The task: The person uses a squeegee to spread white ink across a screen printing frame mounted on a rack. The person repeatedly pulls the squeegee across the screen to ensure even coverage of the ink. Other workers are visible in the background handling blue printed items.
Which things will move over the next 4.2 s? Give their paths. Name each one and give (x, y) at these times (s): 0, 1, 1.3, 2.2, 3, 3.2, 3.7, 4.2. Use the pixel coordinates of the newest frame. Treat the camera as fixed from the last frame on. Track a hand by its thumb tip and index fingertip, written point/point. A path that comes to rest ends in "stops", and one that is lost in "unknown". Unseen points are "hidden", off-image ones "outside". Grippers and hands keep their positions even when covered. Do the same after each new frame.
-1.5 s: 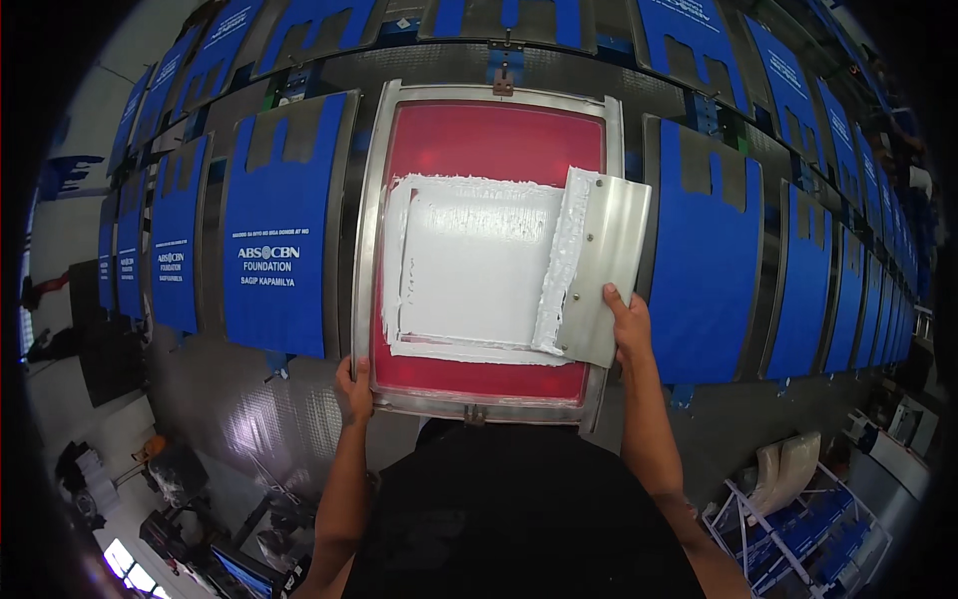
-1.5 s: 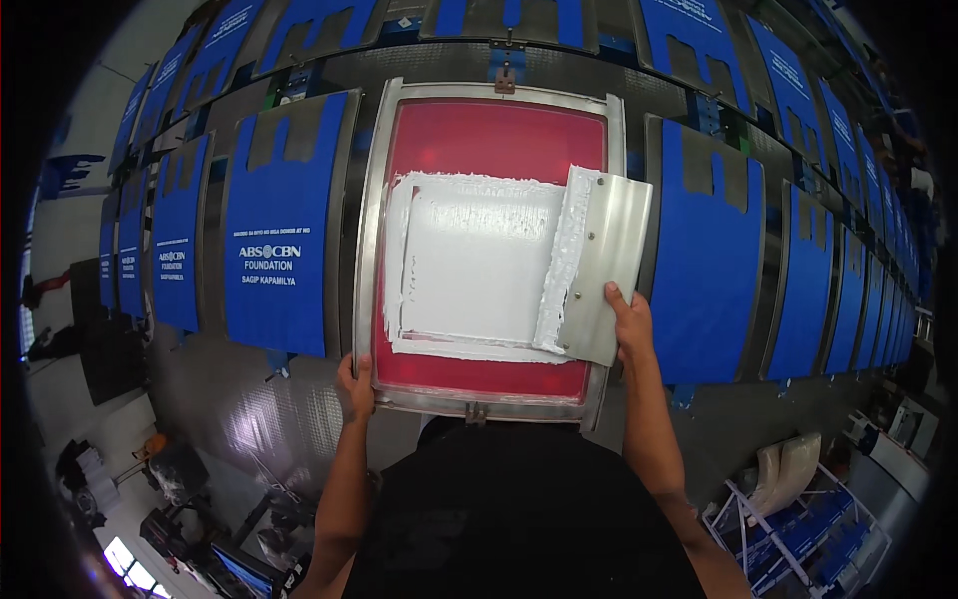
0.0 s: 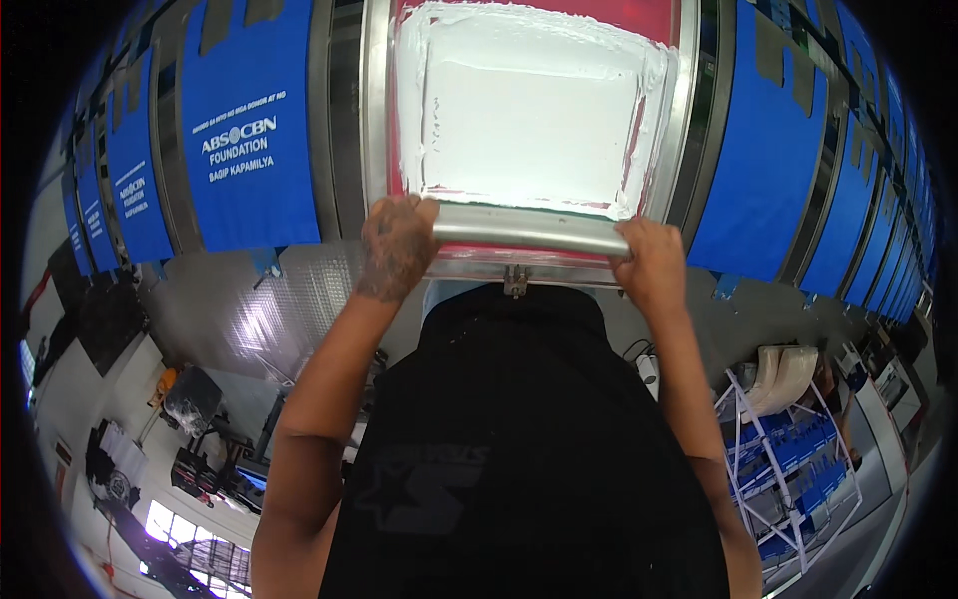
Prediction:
metal squeegee with green blade: (527, 229) (524, 243) (546, 52) (555, 8) (519, 21) (518, 95) (570, 124) (666, 145)
left hand: (432, 235)/(429, 211) (431, 229)/(430, 214) (450, 66)/(438, 46) (464, 10)/outside (525, 311)/(517, 323) (522, 300)/(515, 308) (492, 282)/(473, 285) (375, 248)/(375, 270)
right hand: (619, 251)/(616, 227) (617, 240)/(617, 227) (640, 104)/(654, 88) (651, 55)/(663, 33) (603, 45)/(601, 17) (600, 118)/(590, 93) (620, 194)/(631, 175) (687, 157)/(664, 167)

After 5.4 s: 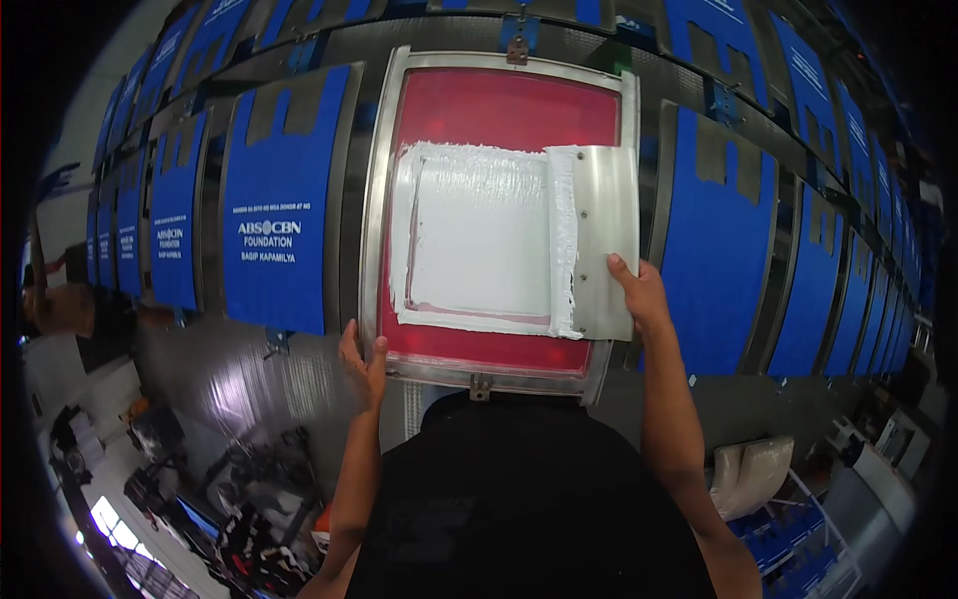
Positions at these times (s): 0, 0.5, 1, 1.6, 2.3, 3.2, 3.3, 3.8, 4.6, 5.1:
metal squeegee with green blade: (599, 243) (498, 209) (472, 341) (481, 369) (490, 327) (519, 174) (519, 160) (494, 150) (484, 323) (603, 249)
left hand: (386, 339)/(367, 329) (481, 399)/(477, 396) (457, 377)/(427, 358) (409, 356)/(412, 350) (414, 322)/(419, 308) (453, 182)/(440, 158) (448, 173)/(434, 143) (467, 361)/(450, 372) (488, 396)/(483, 409) (450, 379)/(430, 378)
right hand: (609, 254)/(605, 261) (544, 231)/(533, 214) (532, 355)/(518, 334) (557, 373)/(560, 364) (574, 331)/(578, 324) (593, 203)/(611, 185) (596, 192)/(614, 174) (567, 172)/(576, 140) (537, 342)/(526, 322) (602, 270)/(607, 270)

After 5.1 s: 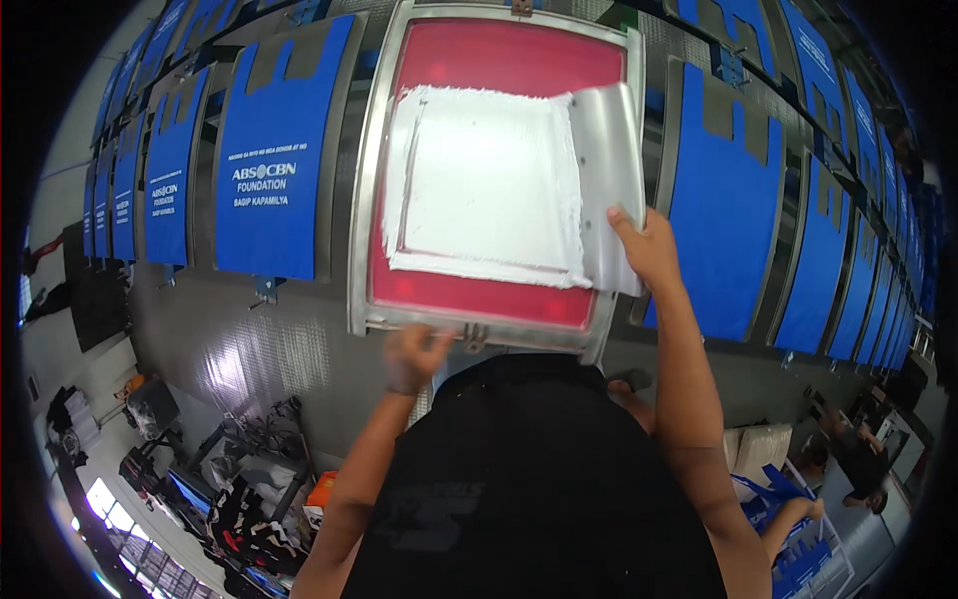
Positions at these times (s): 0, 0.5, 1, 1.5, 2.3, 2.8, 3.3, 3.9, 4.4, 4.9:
metal squeegee with green blade: (608, 192) (626, 212) (757, 263) (758, 249) (694, 270) (690, 319) (702, 236) (703, 244) (696, 316) (726, 163)
red screen printing frame with metal border: (498, 168) (525, 181) (677, 220) (689, 216) (680, 215) (698, 218) stops
left hand: (444, 328)/(422, 327) (354, 306)/(360, 329) (545, 288)/(522, 291) (575, 311)/(545, 314) (664, 371)/(644, 370) (630, 314)/(633, 300) (648, 226)/(651, 215) (645, 235)/(651, 226) (638, 299)/(643, 294) (680, 155)/(666, 120)
right hand: (607, 211)/(612, 215) (642, 231)/(629, 238) (764, 275)/(749, 276) (765, 263)/(751, 264) (733, 283)/(726, 272) (731, 332)/(734, 316) (737, 266)/(748, 253) (745, 269)/(751, 259) (737, 321)/(742, 311) (766, 201)/(771, 185)

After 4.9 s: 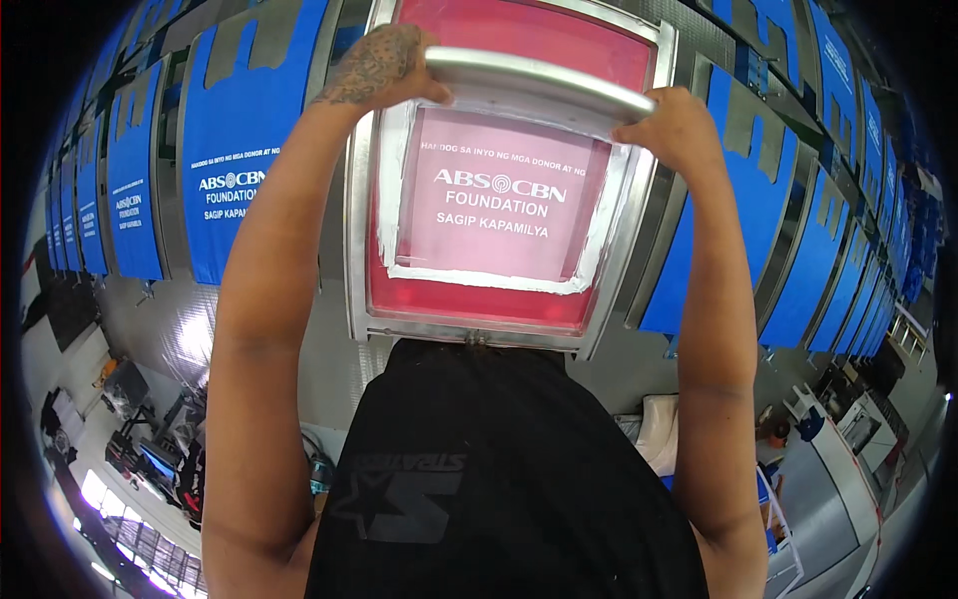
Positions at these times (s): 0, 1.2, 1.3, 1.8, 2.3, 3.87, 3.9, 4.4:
metal squeegee with green blade: (536, 85) (485, 253) (485, 300) (625, 208) (674, 240) (721, 211) (717, 218) (681, 320)
red screen printing frame with metal border: (503, 157) (503, 158) (506, 154) (506, 168) (555, 187) (677, 210) (675, 211) (697, 225)
left hand: (446, 90)/(431, 51) (486, 353)/(474, 359) (484, 349)/(470, 356) (372, 294)/(354, 299) (394, 312)/(399, 311) (652, 364)/(643, 361) (651, 364)/(642, 361) (663, 349)/(656, 334)
right hand: (622, 135)/(643, 112) (551, 279)/(541, 255) (536, 315)/(526, 297) (629, 224)/(623, 227) (688, 258)/(671, 255) (739, 232)/(741, 220) (737, 241)/(738, 228) (716, 335)/(711, 317)

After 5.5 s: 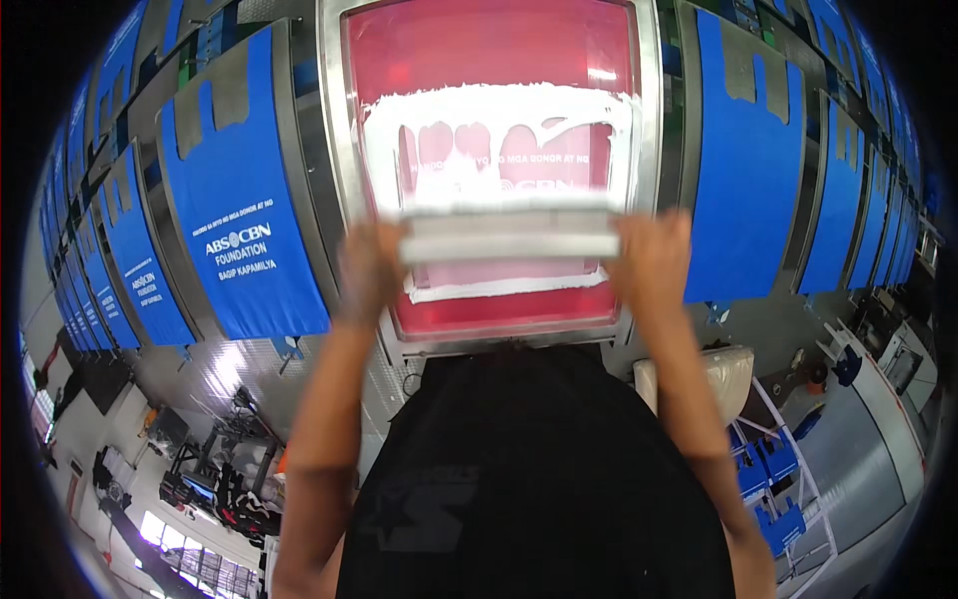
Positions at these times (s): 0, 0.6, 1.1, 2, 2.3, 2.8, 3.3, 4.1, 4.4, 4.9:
metal squeegee with green blade: (509, 235) (506, 227) (516, 116) (475, 76) (484, 98) (509, 293) (621, 187) (788, 226) (786, 214) (757, 146)
red screen printing frame with metal border: (494, 165) (494, 165) (494, 165) (503, 151) (509, 155) (503, 140) (496, 167) (704, 180) (708, 174) (693, 167)
left hand: (412, 241)/(406, 230) (413, 236)/(406, 223) (431, 137)/(413, 115) (519, 353)/(514, 365) (528, 364)/(520, 375) (520, 340)/(508, 351) (336, 296)/(350, 319) (592, 267)/(574, 272) (615, 278)/(591, 273) (685, 337)/(674, 336)
right hand: (617, 241)/(616, 225) (613, 236)/(619, 219) (611, 141)/(625, 123) (558, 91)/(550, 62) (576, 125)/(559, 96) (565, 307)/(558, 287) (639, 199)/(625, 203) (795, 242)/(780, 235) (793, 227)/(779, 223) (783, 197)/(780, 176)

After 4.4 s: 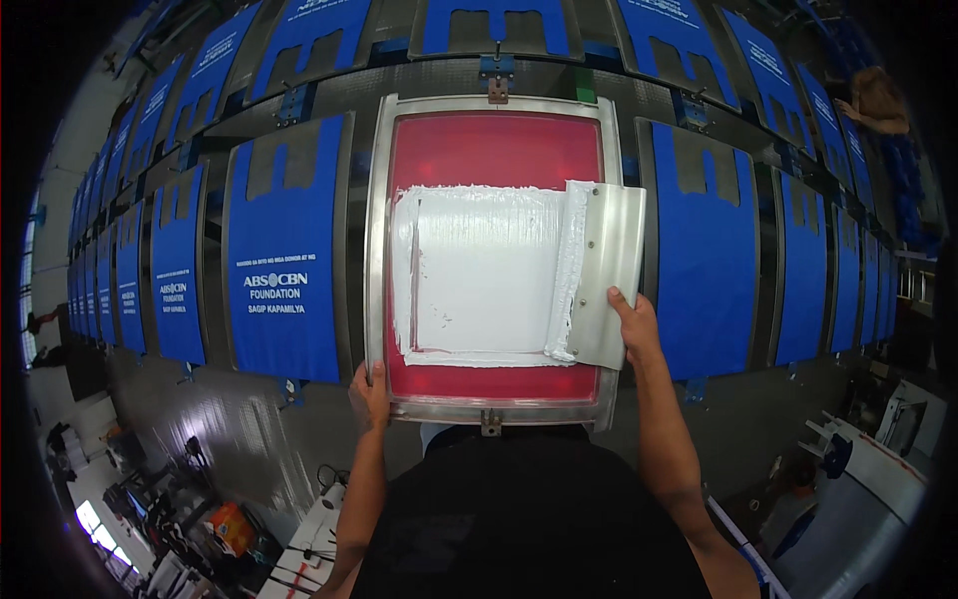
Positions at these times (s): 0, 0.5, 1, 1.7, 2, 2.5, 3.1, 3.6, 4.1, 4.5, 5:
metal squeegee with green blade: (605, 276) (508, 204) (482, 319) (503, 385) (502, 328) (505, 388) (503, 385) (510, 196) (500, 183) (482, 182) (497, 340)
left hand: (379, 359)/(377, 359) (491, 433)/(486, 433) (502, 432)/(496, 431) (433, 394)/(432, 377) (429, 332)/(428, 322) (431, 383)/(432, 375) (426, 378)/(428, 372) (445, 208)/(432, 183) (442, 291)/(427, 293) (505, 432)/(497, 449) (511, 424)/(509, 436)
right hand: (611, 288)/(604, 291) (560, 250)/(564, 230) (554, 333)/(532, 316) (578, 391)/(578, 379) (573, 338)/(582, 324) (580, 379)/(580, 369) (580, 379)/(580, 366) (588, 211)/(598, 190) (566, 195)/(573, 163) (539, 191)/(533, 167) (550, 345)/(537, 329)

